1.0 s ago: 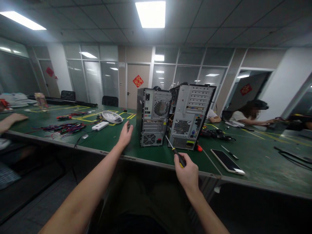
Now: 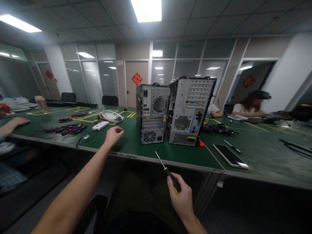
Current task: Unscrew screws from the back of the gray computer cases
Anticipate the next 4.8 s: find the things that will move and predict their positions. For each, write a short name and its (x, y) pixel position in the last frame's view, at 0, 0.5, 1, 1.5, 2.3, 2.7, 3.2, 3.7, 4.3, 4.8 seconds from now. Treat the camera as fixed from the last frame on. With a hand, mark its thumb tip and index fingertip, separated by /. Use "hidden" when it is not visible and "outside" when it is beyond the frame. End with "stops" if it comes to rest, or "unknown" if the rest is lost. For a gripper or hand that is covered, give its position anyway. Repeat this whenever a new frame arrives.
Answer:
left hand: (123, 132)/(123, 132) (155, 147)/(152, 145) (157, 146)/(156, 144) (157, 149)/(158, 146) stops
right hand: (169, 178)/(168, 175) (171, 178)/(171, 175) (170, 176)/(169, 174) (170, 175)/(169, 170) (169, 175)/(167, 169) stops

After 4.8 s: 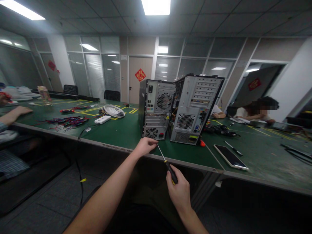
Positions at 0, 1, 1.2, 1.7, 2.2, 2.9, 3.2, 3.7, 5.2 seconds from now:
black and yellow screwdriver: (168, 165) (156, 153) (155, 153) (155, 153) (155, 152) (153, 151) (152, 151) (152, 153) (149, 154)
left hand: (156, 145)/(159, 143) (147, 143)/(142, 131) (148, 143)/(143, 131) (149, 142)/(143, 131) (148, 142)/(143, 131) (148, 142)/(142, 130) (147, 141)/(142, 131) (146, 141)/(141, 131) (145, 140)/(140, 129)
right hand: (169, 172)/(168, 164) (158, 158)/(156, 152) (157, 158)/(156, 152) (157, 157)/(156, 151) (157, 157)/(156, 151) (155, 155)/(155, 152) (153, 156)/(152, 153) (153, 154)/(152, 152) (148, 158)/(148, 155)

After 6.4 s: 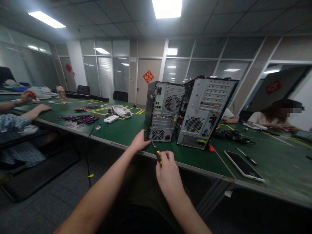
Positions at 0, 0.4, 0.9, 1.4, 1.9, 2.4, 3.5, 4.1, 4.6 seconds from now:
black and yellow screwdriver: (157, 153) (156, 153) (155, 155) (155, 155) (154, 155) (155, 154) (154, 155) (153, 157) (155, 155)
right hand: (159, 161)/(157, 155) (158, 158)/(157, 157) (156, 162)/(155, 157) (155, 163)/(154, 157) (153, 164)/(152, 159) (154, 161)/(153, 156) (152, 161)/(151, 156) (149, 165)/(150, 155) (155, 166)/(154, 158)

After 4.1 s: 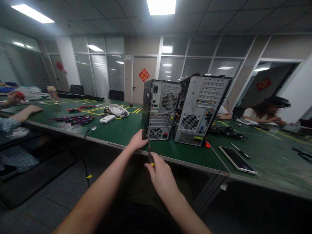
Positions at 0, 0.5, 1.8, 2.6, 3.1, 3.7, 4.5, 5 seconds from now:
black and yellow screwdriver: (151, 156) (153, 153) (153, 155) (153, 154) (154, 154) (158, 155) (151, 155) (151, 155)
right hand: (147, 164)/(148, 154) (153, 164)/(152, 156) (155, 169)/(152, 159) (154, 167)/(152, 163) (156, 168)/(154, 163) (163, 166)/(160, 161) (149, 165)/(147, 157) (151, 163)/(148, 156)

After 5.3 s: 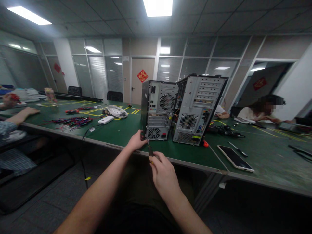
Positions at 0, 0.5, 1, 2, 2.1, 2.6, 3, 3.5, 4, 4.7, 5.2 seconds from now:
right hand: (153, 163)/(147, 160) (152, 162)/(149, 159) (148, 163)/(149, 160) (149, 162)/(146, 156) (149, 162)/(146, 156) (149, 163)/(146, 156) (147, 163)/(148, 159) (149, 166)/(145, 159) (149, 165)/(145, 159) (152, 162)/(152, 161) (153, 164)/(152, 160)

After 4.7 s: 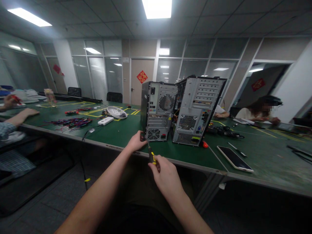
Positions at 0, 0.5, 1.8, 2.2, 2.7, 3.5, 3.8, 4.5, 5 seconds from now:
right hand: (152, 163)/(152, 162) (153, 164)/(152, 161) (154, 164)/(153, 159) (150, 163)/(153, 161) (151, 163)/(150, 157) (153, 163)/(149, 156) (149, 164)/(149, 159) (147, 167)/(147, 160) (147, 169)/(145, 161)

